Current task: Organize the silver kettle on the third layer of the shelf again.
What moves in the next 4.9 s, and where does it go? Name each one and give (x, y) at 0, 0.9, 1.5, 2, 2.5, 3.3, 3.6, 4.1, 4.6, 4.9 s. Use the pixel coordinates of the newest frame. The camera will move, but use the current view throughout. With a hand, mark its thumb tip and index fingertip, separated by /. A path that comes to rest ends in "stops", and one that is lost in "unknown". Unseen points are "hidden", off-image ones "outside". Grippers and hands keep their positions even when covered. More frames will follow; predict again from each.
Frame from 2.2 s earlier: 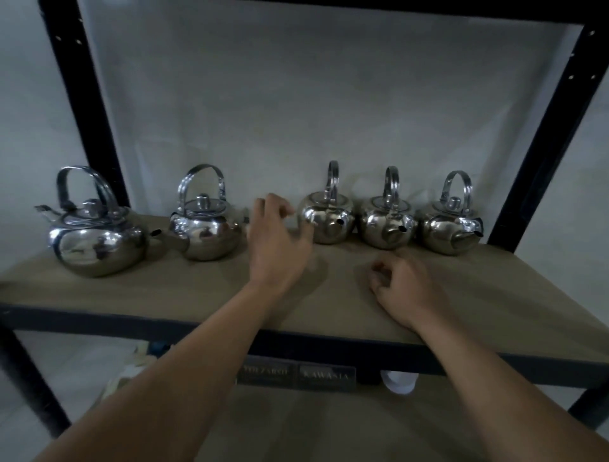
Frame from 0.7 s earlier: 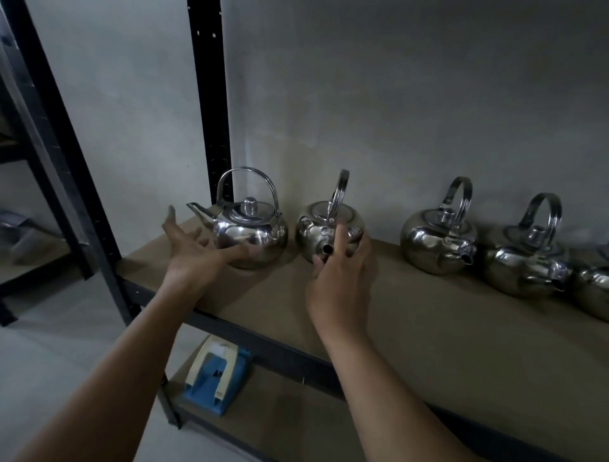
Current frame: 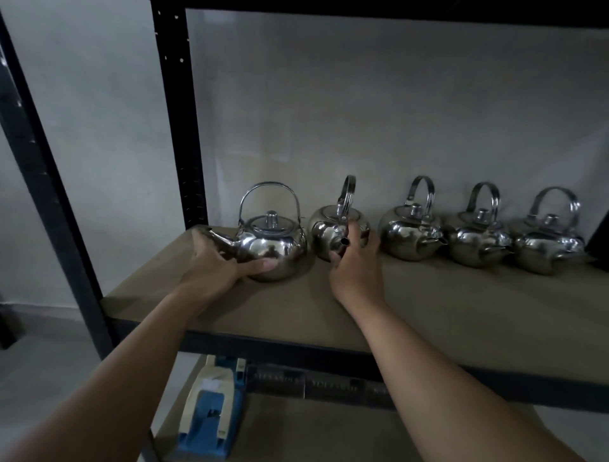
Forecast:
silver kettle: (271, 248) (259, 219) (269, 220) stops
silver kettle: (337, 231) (326, 223) (326, 223) (331, 224) stops
silver kettle: (411, 232) (411, 232) (411, 232) (411, 232) (411, 232) (394, 231) stops
silver kettle: (477, 239) (477, 239) (477, 239) (477, 239) (477, 239) (477, 239) (477, 239) (461, 237) (468, 238) (468, 238)
left hand: (275, 265)/(227, 237) (264, 226)/(238, 226) (270, 223)/(245, 214) (279, 225)/(247, 215) (308, 249)/(251, 243) (339, 261)/(318, 236) (382, 261)/(369, 246) (406, 275)/(389, 256) (410, 277)/(389, 249) (418, 281)/(403, 273)
right hand: (334, 252)/(348, 220) (322, 241)/(342, 213) (322, 242)/(341, 213) (324, 244)/(350, 209) (403, 252)/(443, 234) (401, 243)/(413, 235) (475, 250)/(512, 226) (472, 247)/(487, 230) (499, 253)/(535, 228) (546, 263)/(591, 249)

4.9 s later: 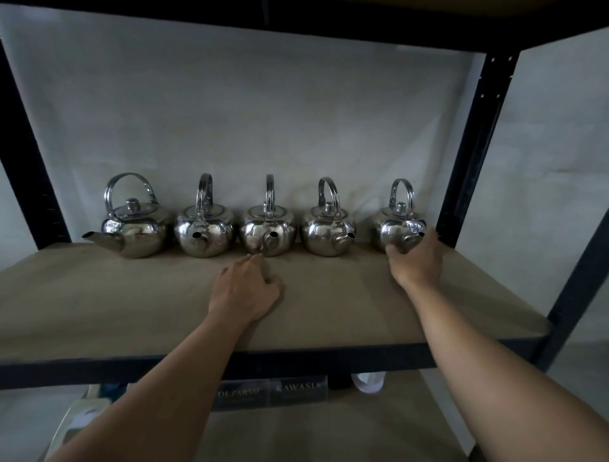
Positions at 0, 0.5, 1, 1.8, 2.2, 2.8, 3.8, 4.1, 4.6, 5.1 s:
silver kettle: (399, 229) (384, 229) stops
left hand: (277, 275)/(268, 269) (355, 250)/(339, 223) (346, 240)/(335, 230) (313, 252)/(305, 247) (207, 246)/(175, 228) (195, 234)/(188, 230) (185, 227)/(174, 219) (200, 185)/(188, 192) (196, 188)/(196, 205) (170, 233)/(171, 233)
right hand: (391, 246)/(424, 229) (391, 240)/(391, 234) (388, 242)/(388, 233) (382, 247)/(397, 234) (318, 253)/(325, 230) (269, 244)/(269, 232) (272, 281)/(266, 269) (204, 274)/(216, 248) (197, 264)/(217, 228) (221, 274)/(228, 245)

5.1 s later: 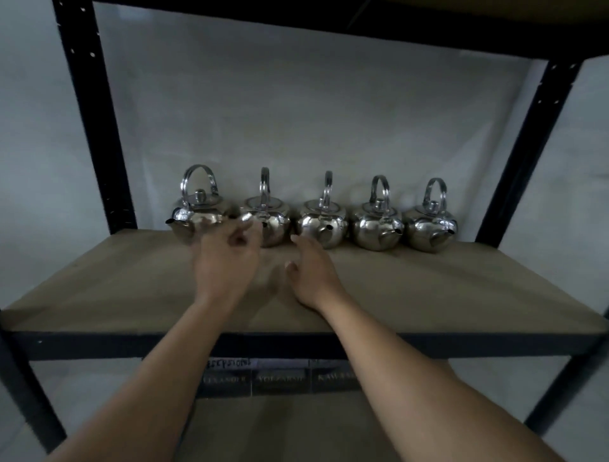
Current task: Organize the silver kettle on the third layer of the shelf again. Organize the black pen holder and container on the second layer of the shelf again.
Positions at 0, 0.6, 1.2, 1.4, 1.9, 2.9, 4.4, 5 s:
left hand: (258, 222)/(254, 222) (407, 148)/(413, 121) outside outside outside outside outside outside
right hand: (291, 263)/(294, 236) (455, 156)/(457, 135) outside outside outside outside outside outside

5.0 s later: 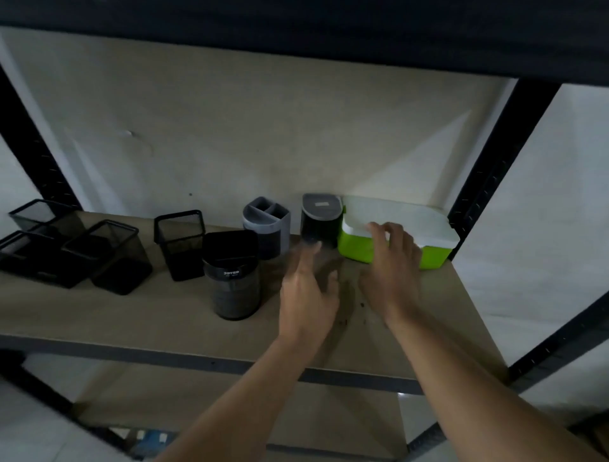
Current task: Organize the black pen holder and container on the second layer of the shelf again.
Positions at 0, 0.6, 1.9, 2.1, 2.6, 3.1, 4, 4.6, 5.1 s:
grey divided pen holder: (266, 227) (266, 227) (262, 224) (268, 222) (277, 217) stops
black rounded pen holder: (232, 273) (236, 267) (196, 241) (206, 237) (225, 218) (239, 208) stops
black mesh pen cup: (181, 245) (181, 245) (181, 245) (181, 245) (181, 245) (181, 245) (181, 245) (181, 245) (181, 211)
left hand: (332, 273)/(319, 242) (257, 279)/(224, 230) (214, 265)/(163, 222) (224, 257)/(174, 218) (242, 237)/(199, 207) (250, 230)/(217, 203) (252, 240)/(211, 205) (203, 246)/(200, 232) (211, 240)/(164, 199)
right hand: (374, 274)/(372, 227) (311, 294)/(302, 273) (254, 247)/(268, 224) (264, 245)/(281, 221) (276, 243)/(290, 219) (277, 243)/(290, 218) (276, 248)/(288, 215) (236, 251)/(239, 218) (239, 242)/(239, 222)

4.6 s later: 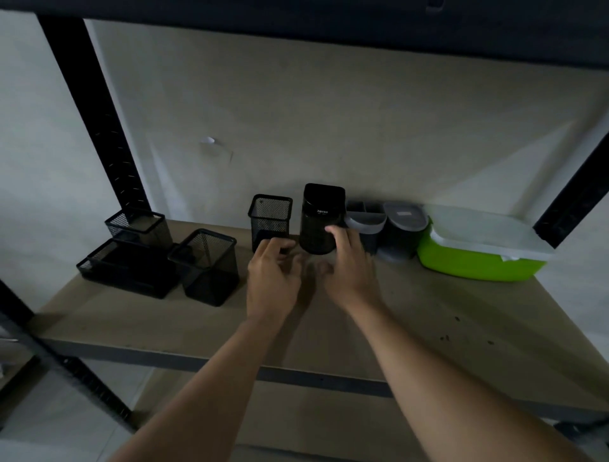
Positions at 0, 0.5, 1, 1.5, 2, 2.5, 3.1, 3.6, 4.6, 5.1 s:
black mesh pen cup: (270, 220) (270, 220) (275, 218) (278, 215) (283, 214) stops
black mesh pen cup: (206, 267) (206, 267) (206, 267) (206, 267) (206, 267) (206, 267) (209, 261) (235, 223) (263, 215) (263, 215)
left hand: (297, 257)/(293, 243) (300, 250)/(258, 208) (290, 238)/(265, 205) (290, 236)/(264, 196) (291, 234)/(265, 191) (292, 252)/(258, 203) (226, 288)/(175, 259) (254, 250)/(212, 228) (252, 267)/(221, 225) (136, 288)/(109, 253)
right hand: (324, 261)/(327, 228) (325, 252)/(326, 232) (329, 278)/(328, 255) (319, 263)/(320, 233) (319, 268)/(318, 236) (322, 277)/(318, 249) (295, 290)/(305, 280) (294, 294)/(307, 287) (290, 296)/(299, 281) (157, 303)/(177, 259)

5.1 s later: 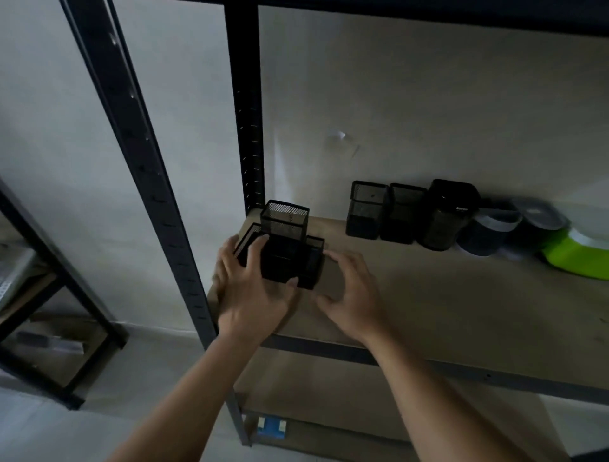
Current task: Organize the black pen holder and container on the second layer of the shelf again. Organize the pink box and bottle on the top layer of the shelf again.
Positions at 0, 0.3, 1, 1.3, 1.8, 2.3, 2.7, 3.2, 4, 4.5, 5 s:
black mesh desk organizer: (281, 248) (291, 231) (312, 208) (314, 210) (316, 211) (312, 202) (312, 202) (312, 202) (312, 202) hidden hidden
left hand: (294, 280)/(265, 245) (304, 251)/(283, 236) (326, 227)/(302, 216) (327, 231)/(302, 219) (329, 237)/(303, 213) (379, 280)/(355, 245) outside outside outside outside outside
right hand: (313, 295)/(323, 252) (315, 285)/(330, 256) (324, 280)/(336, 268) (323, 281)/(335, 269) (335, 278)/(340, 266) (421, 298)/(424, 279) outside outside outside outside outside

